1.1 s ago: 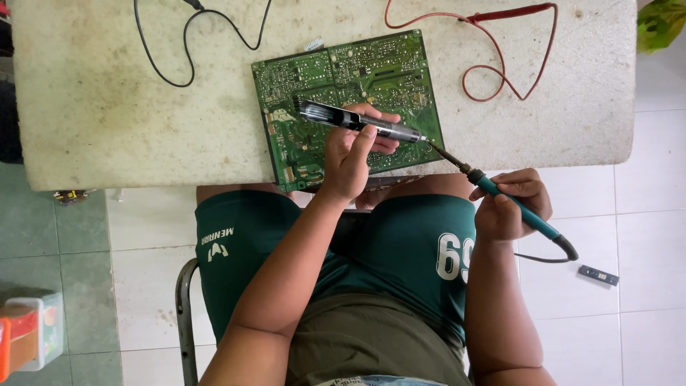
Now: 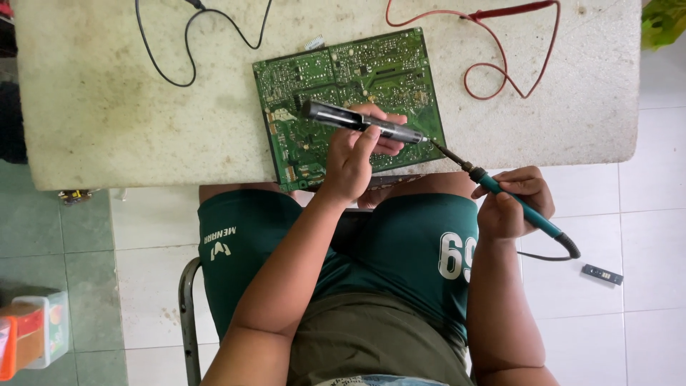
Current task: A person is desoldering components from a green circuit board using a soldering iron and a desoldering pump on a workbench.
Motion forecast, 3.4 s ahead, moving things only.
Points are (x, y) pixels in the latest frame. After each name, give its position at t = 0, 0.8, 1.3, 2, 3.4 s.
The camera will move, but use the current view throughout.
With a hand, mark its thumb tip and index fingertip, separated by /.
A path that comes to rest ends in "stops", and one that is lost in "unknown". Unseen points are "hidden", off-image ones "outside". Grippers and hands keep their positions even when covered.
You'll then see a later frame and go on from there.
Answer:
teal-handled soldering iron: (504, 194) (532, 171) outside outside outside
black and silver desoldering pump: (364, 122) (210, 116) (227, 111) stops
left hand: (372, 126)/(382, 119) (221, 108)/(210, 98) (241, 107)/(232, 101) (243, 109)/(234, 102) (243, 114)/(222, 100)
right hand: (500, 194)/(502, 193) (554, 190)/(550, 183) (656, 23)/(668, 8) outside outside

